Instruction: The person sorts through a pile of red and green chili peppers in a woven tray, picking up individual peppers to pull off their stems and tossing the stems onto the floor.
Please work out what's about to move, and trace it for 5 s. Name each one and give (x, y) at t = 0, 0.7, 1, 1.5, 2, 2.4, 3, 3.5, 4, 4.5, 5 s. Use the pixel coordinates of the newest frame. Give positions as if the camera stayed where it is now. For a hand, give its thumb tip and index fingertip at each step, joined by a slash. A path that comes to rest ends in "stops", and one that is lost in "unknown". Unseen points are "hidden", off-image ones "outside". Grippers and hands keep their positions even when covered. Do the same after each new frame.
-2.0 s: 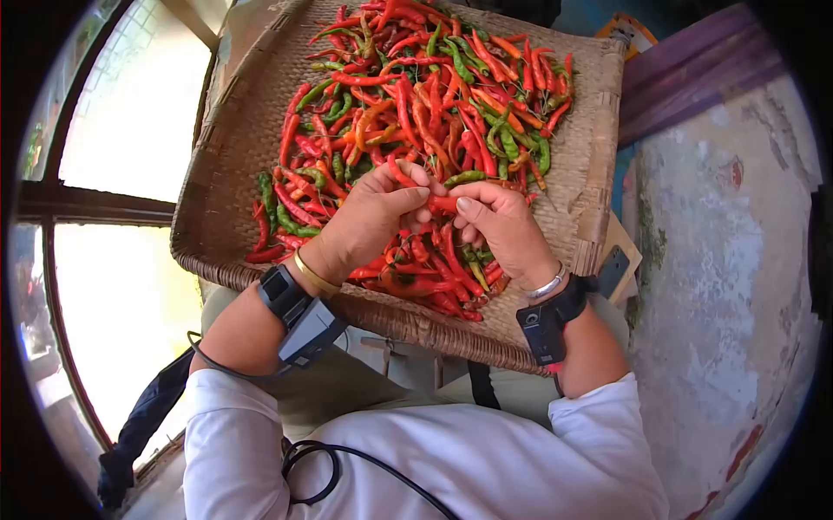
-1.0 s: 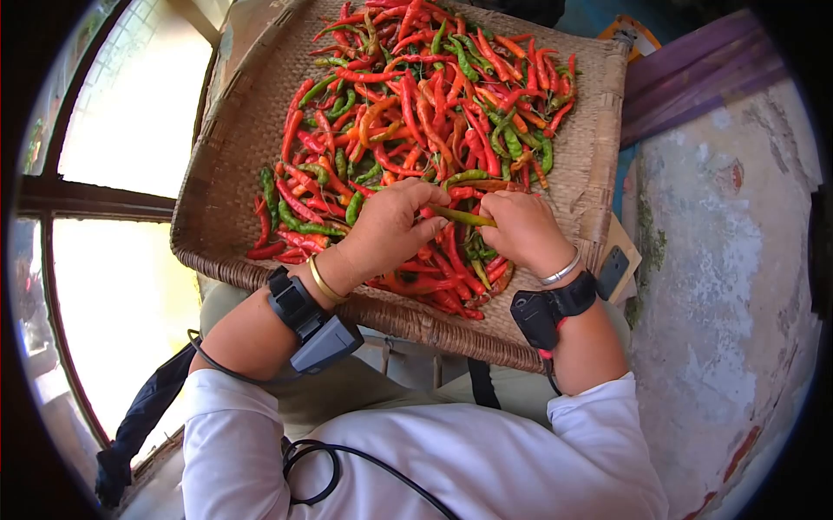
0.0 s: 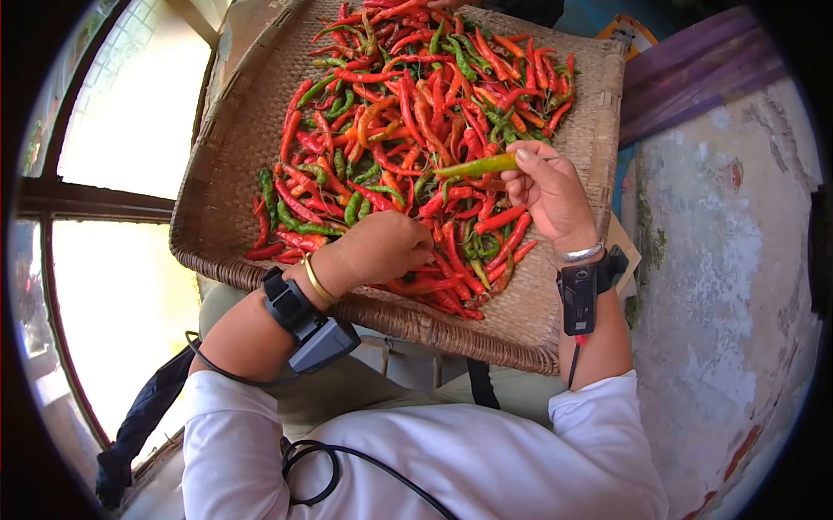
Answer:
yellow-green chili pepper: (478, 166) (464, 51) stops
curved red chili pepper: hidden hidden (446, 214) (457, 202) (444, 199) (483, 52) hidden hidden hidden hidden hidden
plump red chili pepper: hidden hidden hidden hidden hidden hidden (450, 169) (465, 208) hidden hidden hidden
orange chili pepper: hidden hidden hidden hidden hidden hidden hidden hidden hidden (380, 120) (408, 172)
left hand: (426, 259)/(422, 250) (429, 239)/(432, 219) (440, 214)/(443, 206) (441, 229)/(441, 225) (414, 180)/(419, 182) (418, 189)/(419, 178) (440, 190)/(443, 189) (450, 241)/(455, 236) (385, 146)/(382, 128) (386, 161)/(384, 142) (409, 216)/(401, 207)
right hand: (518, 150)/(506, 145) (467, 217)/(463, 205) (460, 214)/(448, 215) (467, 192)/(457, 189) (487, 184)/(465, 191) (532, 146)/(519, 125) (474, 179)/(461, 181) (488, 174)/(482, 182) (518, 153)/(498, 145) (487, 175)/(471, 171) (448, 215)/(443, 213)

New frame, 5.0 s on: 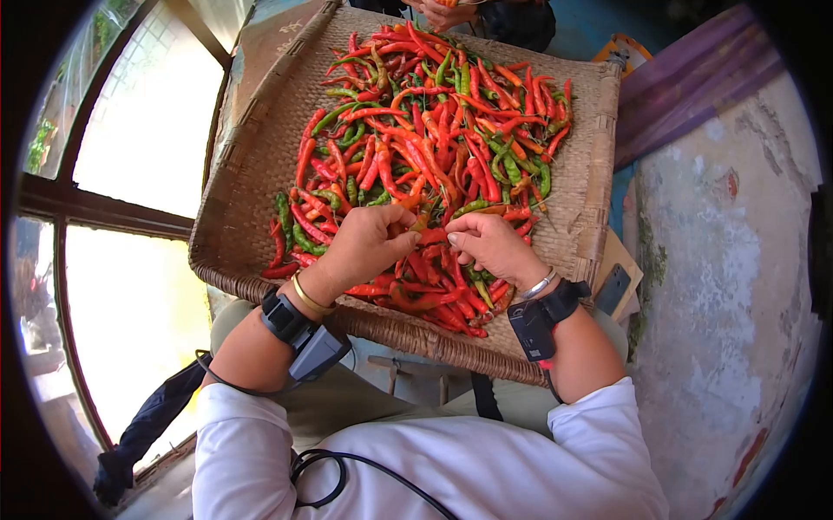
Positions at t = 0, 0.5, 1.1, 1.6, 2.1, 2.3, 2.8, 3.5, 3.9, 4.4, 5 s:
orange chili pepper: (414, 198) (430, 212) (455, 224) (453, 201) (488, 117) (488, 117) (488, 117) (488, 117) hidden hidden hidden
curved orange-red chili pepper: hidden hidden hidden hidden hidden hidden hidden (454, 187) (494, 121) stops
left hand: (414, 238)/(407, 230) (426, 257)/(427, 243) (424, 254)/(435, 239) (415, 267)/(420, 257) (407, 262)/(407, 253) (404, 265)/(403, 258) (431, 272)/(445, 249) (409, 259)/(402, 245) (378, 190)/(361, 179) (397, 183)/(365, 173) (438, 223)/(427, 209)
right hand: (450, 237)/(446, 236) (457, 215)/(452, 215) (490, 205)/(481, 204) (501, 196)/(483, 186) (465, 219)/(451, 215) (454, 231)/(443, 226) (426, 274)/(425, 254) (506, 179)/(486, 172) (472, 209)/(455, 205) (455, 223)/(443, 222) (462, 211)/(452, 207)

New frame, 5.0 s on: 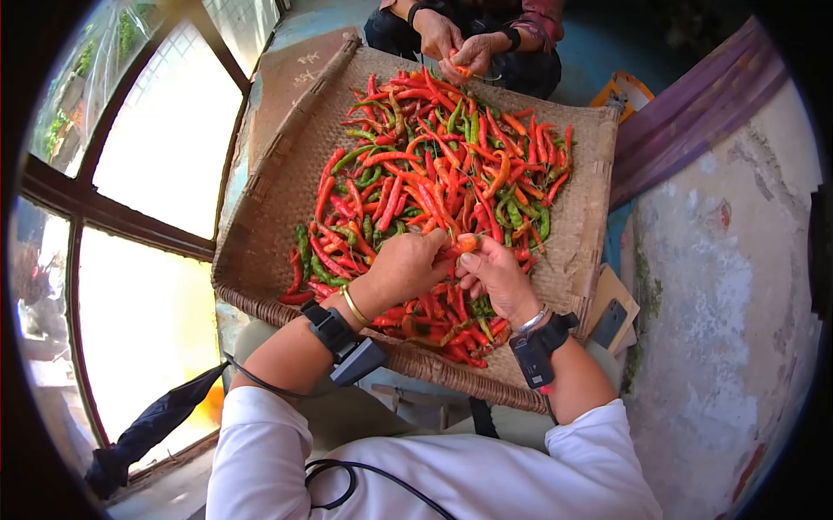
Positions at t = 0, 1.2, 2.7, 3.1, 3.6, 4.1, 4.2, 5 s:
left hand: (446, 262)/(437, 249) (409, 234)/(402, 230) (439, 317)/(429, 305) (436, 311)/(430, 294) (437, 306)/(432, 288) (440, 295)/(432, 284) (440, 301)/(429, 290) (455, 281)/(470, 251)
right hand: (469, 252)/(459, 249) (463, 262)/(454, 252) (508, 230)/(493, 233) (487, 238)/(498, 205) (462, 263)/(464, 232) (437, 253)/(445, 218) (430, 264)/(429, 236) (484, 242)/(478, 232)

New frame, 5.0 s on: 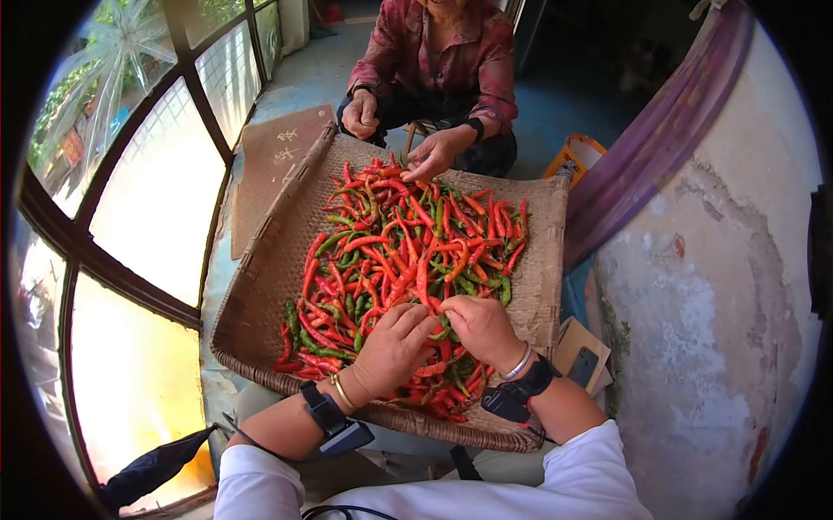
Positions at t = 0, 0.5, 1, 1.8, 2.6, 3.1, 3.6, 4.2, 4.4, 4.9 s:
thick orange-red chili pepper: hidden (451, 356) (460, 339) hidden hidden hidden hidden hidden hidden hidden
long red chili pepper: hidden hidden hidden hidden hidden (411, 280) (408, 310) (443, 354) (436, 358) (426, 345)
left hand: (429, 345)/(440, 320) (442, 360)/(448, 334) (450, 377)/(447, 370) (412, 303)/(404, 294) (419, 258)/(420, 262) (407, 298)/(398, 292) (401, 317)/(400, 318) (438, 354)/(443, 347) (437, 361)/(445, 345) (420, 343)/(424, 328)
right hand: (451, 312)/(446, 304) (479, 357)/(468, 360) (529, 324)/(511, 315) (478, 332)/(467, 329) (462, 336)/(450, 331) (458, 339)/(447, 335) (445, 349)/(435, 344) (431, 379)/(423, 377) (429, 390)/(425, 390) (431, 371)/(433, 390)

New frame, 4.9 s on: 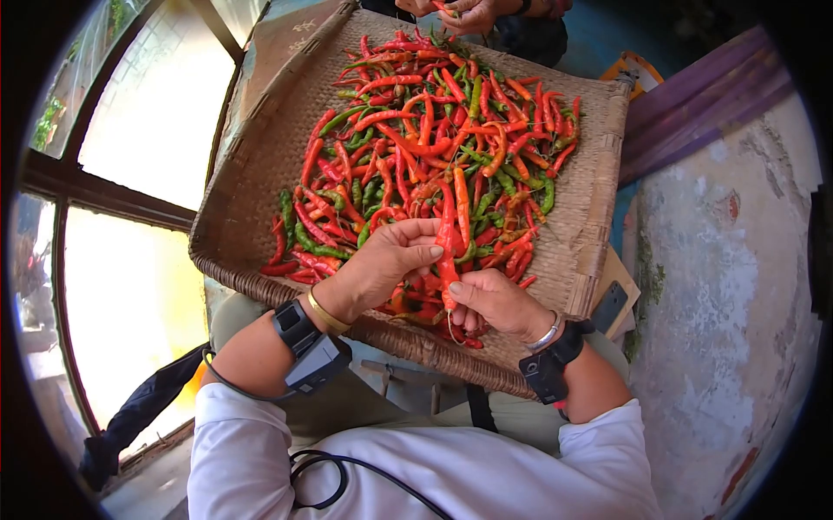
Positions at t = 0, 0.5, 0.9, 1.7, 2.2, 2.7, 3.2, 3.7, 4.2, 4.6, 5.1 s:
long red chili pepper: (446, 250) (422, 207) hidden hidden hidden hidden hidden hidden hidden hidden hidden
long orange chili pepper: (462, 204) (462, 204) (462, 204) (458, 202) (476, 269) (461, 260) (451, 280) (466, 284) (450, 145) hidden hidden
orange-red chili pepper: hidden hidden hidden hidden hidden hidden hidden (451, 219) (446, 212) (471, 247) (483, 244)
left hand: (439, 247)/(447, 227) (424, 205)/(423, 214) (420, 164)/(424, 156) (447, 256)/(455, 246) (443, 326)/(457, 317) (390, 230)/(389, 219) (315, 167)/(307, 167) (428, 232)/(433, 214) (436, 223)/(435, 242) (457, 258)/(458, 261) (430, 281)/(433, 265)
right hand: (450, 287)/(449, 311) (459, 276)/(456, 292) (458, 282)/(455, 291) (477, 259)/(471, 268) (480, 251)/(472, 264) (509, 232)/(496, 244) (488, 244)/(476, 257) (485, 253)/(475, 252) (523, 176)/(505, 160) (464, 247)/(460, 244) (516, 224)/(503, 223)

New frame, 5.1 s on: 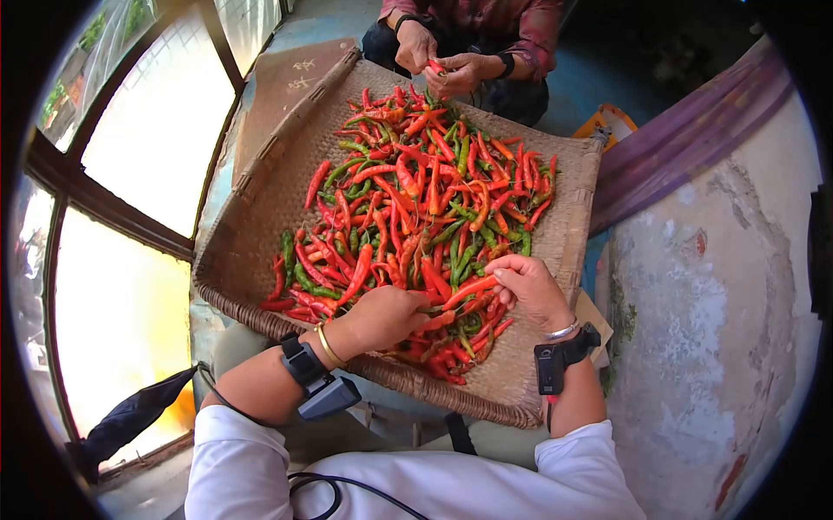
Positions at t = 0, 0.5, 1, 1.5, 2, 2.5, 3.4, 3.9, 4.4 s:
large red chili pepper: (436, 279) (436, 279) (428, 293) (464, 284) (449, 256) (436, 224) hidden hidden hidden
red chili pepper: hidden hidden hidden hidden hidden hidden (433, 294) (454, 276) hidden
left hand: (422, 322)/(425, 308) (424, 318)/(415, 310) (417, 317)/(414, 304) (452, 322)/(455, 316) (442, 275)/(441, 291) (434, 240)/(426, 257) (415, 300)/(419, 288) (442, 306)/(445, 299) (419, 198)/(427, 210)
right hand: (498, 273)/(487, 272) (461, 273)/(461, 254) (433, 305)/(439, 292) (468, 273)/(463, 275) (458, 279)/(448, 280) (440, 344)/(425, 335) (444, 302)/(447, 290) (457, 275)/(444, 283) (475, 265)/(462, 258)

